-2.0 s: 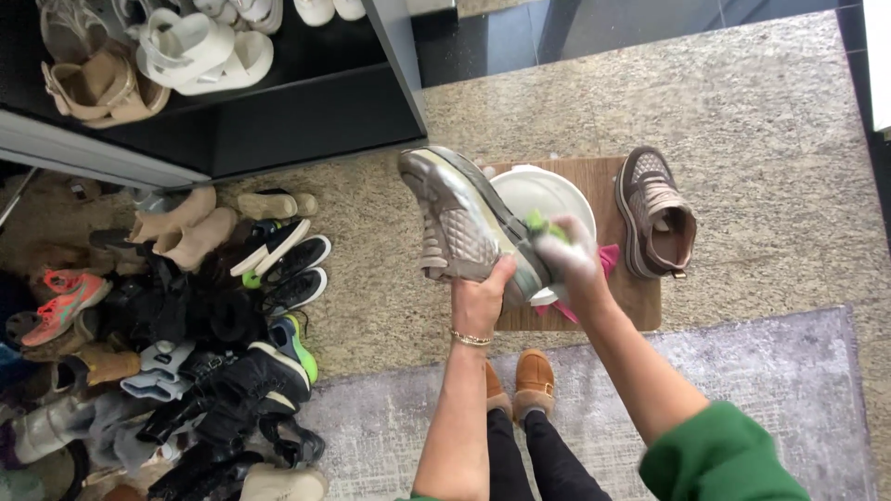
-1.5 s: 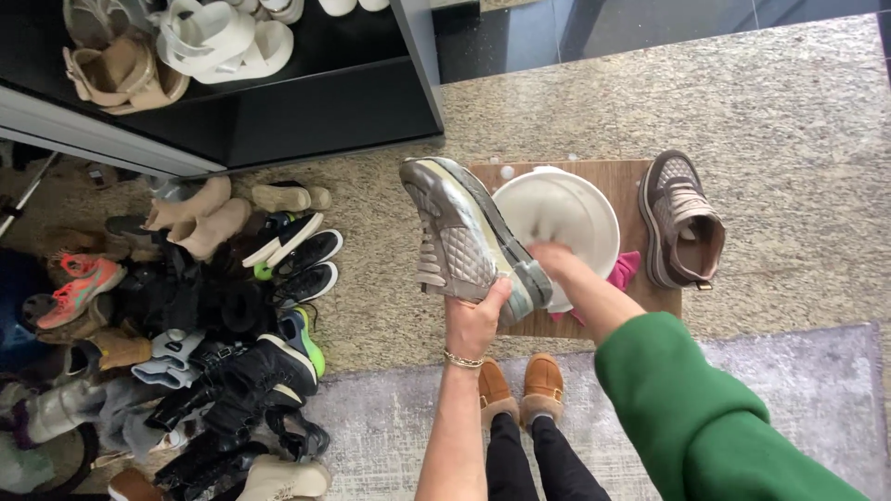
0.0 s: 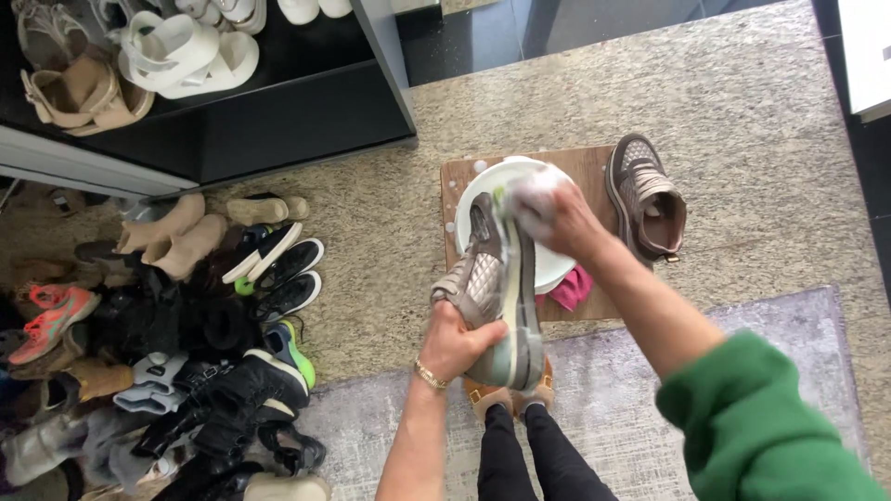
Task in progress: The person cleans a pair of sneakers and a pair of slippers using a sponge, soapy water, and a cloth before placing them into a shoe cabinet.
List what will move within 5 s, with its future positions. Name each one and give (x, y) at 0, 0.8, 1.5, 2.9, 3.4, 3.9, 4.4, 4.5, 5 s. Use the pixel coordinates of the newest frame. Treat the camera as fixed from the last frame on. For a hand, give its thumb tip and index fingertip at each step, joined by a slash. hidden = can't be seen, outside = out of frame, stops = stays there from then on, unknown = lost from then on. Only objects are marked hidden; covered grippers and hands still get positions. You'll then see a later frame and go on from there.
brown quilted sneaker: (494, 289) (507, 291) (495, 283) (453, 241) (445, 233) (444, 230) (463, 218) (445, 222) (460, 219)
green sponge: (510, 199) (511, 193) (515, 227) (521, 216) (527, 217) (536, 217) (495, 213) (478, 230) (482, 232)
left hand: (504, 329)/(492, 290) (514, 322)/(495, 256) (513, 319)/(494, 270) (482, 274)/(469, 286) (446, 254)/(461, 271) (453, 246)/(465, 253) (481, 244)/(489, 256) (468, 245)/(478, 258) (474, 249)/(479, 267)
right hand: (515, 215)/(516, 215) (512, 207)/(513, 203) (519, 243)/(517, 238) (519, 217)/(522, 217) (522, 234)/(525, 234) (520, 240)/(518, 220) (499, 241)/(485, 229) (493, 252)/(481, 240) (507, 257)/(492, 248)

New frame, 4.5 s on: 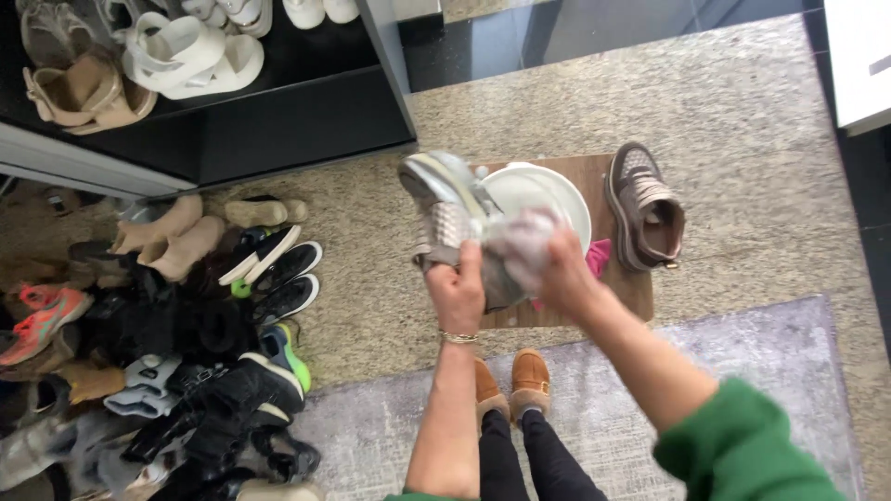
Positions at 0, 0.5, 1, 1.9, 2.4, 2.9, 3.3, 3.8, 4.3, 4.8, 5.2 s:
brown quilted sneaker: (454, 225) (469, 223) (473, 215) (471, 223) (466, 223) (456, 224) (456, 227) (511, 226) (467, 230) (491, 224) (504, 216)
green sponge: (487, 234) (492, 239) (497, 244) (533, 250) (522, 234) (519, 231) (530, 230) (599, 249) (571, 210) (542, 211) (570, 181)
left hand: (477, 249)/(486, 262) (482, 252)/(488, 270) (468, 235)/(491, 240) (464, 213)/(460, 232) (487, 234)/(483, 258) (491, 224)/(489, 244) (484, 221)/(481, 236) (464, 221)/(477, 224) (495, 226)/(496, 242) (532, 257)/(520, 249) (546, 262)/(545, 270)
right hand: (502, 256)/(490, 243) (516, 261)/(502, 252) (508, 253)/(490, 236) (527, 256)/(519, 251) (514, 243)/(509, 236) (520, 237)/(509, 228) (522, 241)/(519, 229) (574, 232)/(571, 236) (549, 222)/(554, 216) (532, 226)/(525, 218) (561, 189)/(562, 184)

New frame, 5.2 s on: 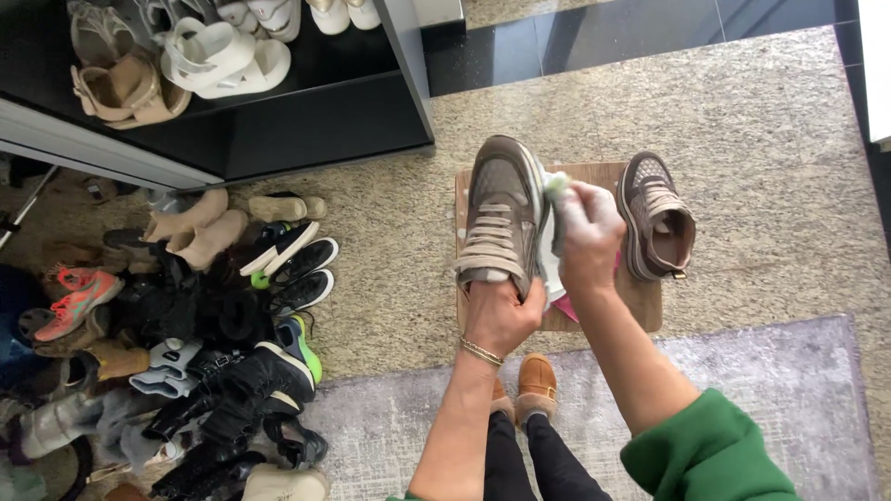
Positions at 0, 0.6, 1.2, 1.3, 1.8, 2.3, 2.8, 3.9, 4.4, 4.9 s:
brown quilted sneaker: (501, 220) (461, 236) (484, 249) (478, 241) (507, 260) (532, 348) (483, 377) (464, 219) (400, 215) (275, 302)
green sponge: (555, 186) (575, 227) (542, 242) (542, 242) (542, 242) hidden hidden hidden hidden hidden
pink cloth: (567, 305) (567, 305) (605, 268) (599, 266) (644, 305) (533, 285) hidden hidden hidden hidden
left hand: (540, 265)/(539, 273) (502, 295)/(495, 308) (521, 292)/(518, 288) (519, 294)/(513, 290) (531, 304)/(527, 295) (563, 389)/(549, 378) (545, 429)/(552, 401) (433, 284)/(456, 266) (402, 337)/(428, 264) outside/(252, 233)
right hand: (558, 196)/(560, 191) (565, 233)/(575, 225) (558, 304)/(583, 273) (567, 296)/(579, 279) (627, 332)/(625, 285) (524, 205)/(523, 197) (563, 431)/(535, 420) (628, 459)/(608, 440) (600, 492)/(564, 384) outside

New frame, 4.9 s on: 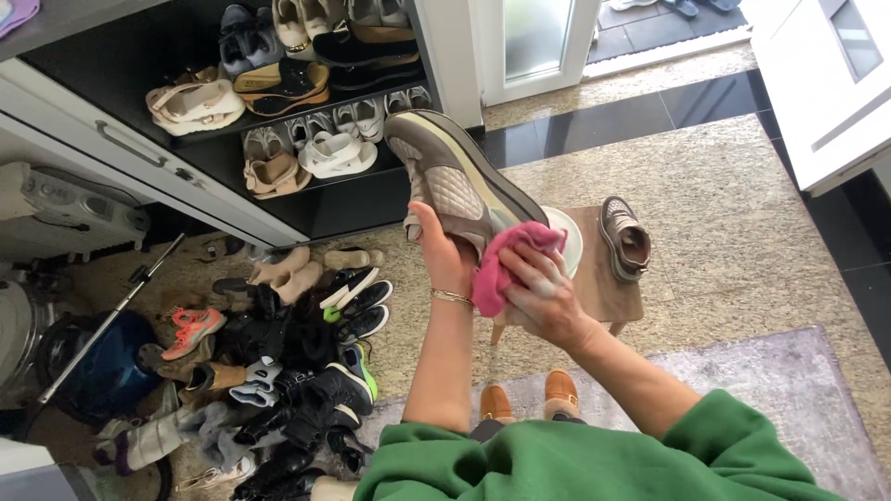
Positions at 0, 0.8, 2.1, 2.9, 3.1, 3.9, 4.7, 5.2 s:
brown quilted sneaker: (459, 188) (461, 201) (510, 210) (513, 261) (462, 228) (524, 235) (528, 191) (519, 199)
pink cloth: (510, 262) (557, 203) (525, 272) (517, 200) (519, 220) (566, 197) (516, 237) (552, 249)
left hand: (423, 190)/(439, 183) (475, 229)/(494, 208) (436, 219)/(492, 208) (514, 245)/(518, 241) (497, 235)/(500, 228) (480, 224)/(489, 213) (481, 209)/(491, 214) (462, 202)/(483, 211)
right hand: (500, 294)/(499, 283) (560, 204)/(564, 183) (577, 249)/(542, 236) (495, 213)/(507, 217) (515, 232)/(514, 216) (572, 211)/(567, 188) (510, 259)/(507, 238) (555, 256)/(553, 236)

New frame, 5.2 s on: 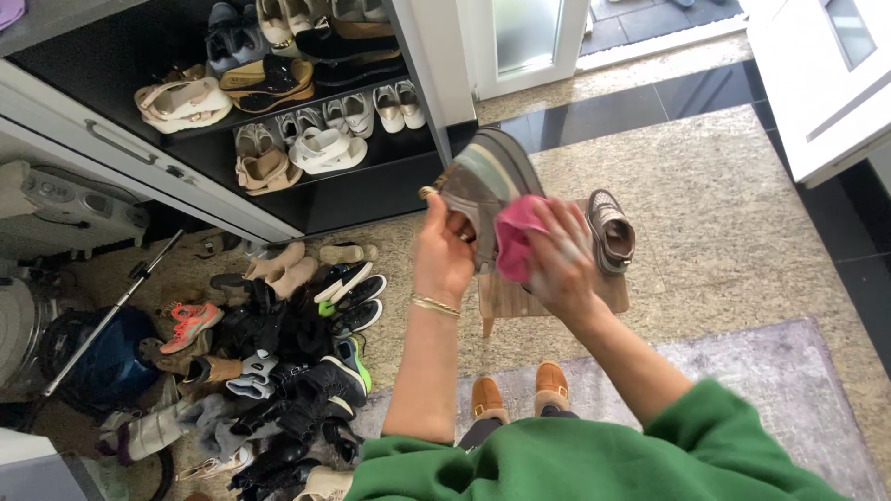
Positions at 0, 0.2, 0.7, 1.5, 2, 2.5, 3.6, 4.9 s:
brown quilted sneaker: (487, 188) (512, 261) (508, 235) (475, 189) (496, 217) (480, 221) (506, 222) (514, 232)
pink cloth: (521, 237) (570, 228) (559, 188) (548, 229) (559, 247) (577, 179) (586, 231) (573, 199)
left hand: (432, 191)/(453, 200) (462, 197)/(478, 207) (455, 206)/(465, 211) (401, 193)/(421, 183) (494, 200)/(501, 225) (536, 234)/(528, 219) (490, 221)/(512, 221) (500, 228)/(521, 228)
right hand: (523, 243)/(521, 224) (486, 198)/(482, 179) (545, 137)/(550, 130) (553, 231)/(545, 229) (571, 192)/(571, 186) (523, 194)/(511, 187) (590, 236)/(598, 224) (575, 210)/(575, 199)

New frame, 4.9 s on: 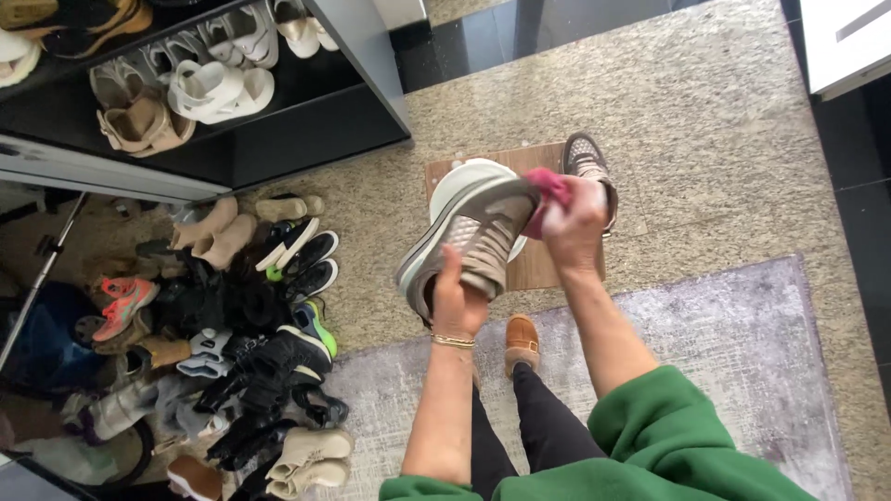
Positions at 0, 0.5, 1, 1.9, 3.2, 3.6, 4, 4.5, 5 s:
brown quilted sneaker: (466, 244) (497, 206) (587, 182) (558, 192) (452, 181) (328, 227) (302, 227) (322, 185) (348, 148)
brown quilted sneaker: (589, 170) (589, 170) (601, 185) (604, 192) (516, 168) (369, 210) (327, 211) (340, 173) (367, 139)
pink cloth: (547, 198) (541, 245) (532, 262) (532, 262) (532, 262) (532, 262) (532, 262) hidden hidden
left hand: (446, 242)/(477, 234) (473, 233)/(475, 222) (563, 194)/(574, 189) (596, 221)/(575, 218) (499, 204)/(496, 201) (376, 232)/(375, 239) (332, 238)/(335, 244) (345, 193)/(348, 199) (367, 153)/(368, 155)
right hand: (550, 202)/(552, 189) (557, 235)/(566, 235) (595, 220)/(609, 227) (597, 245)/(602, 243) (607, 236)/(621, 216) (374, 279)/(355, 265) (340, 265)/(334, 244) (352, 228)/(350, 201) (365, 186)/(370, 165)

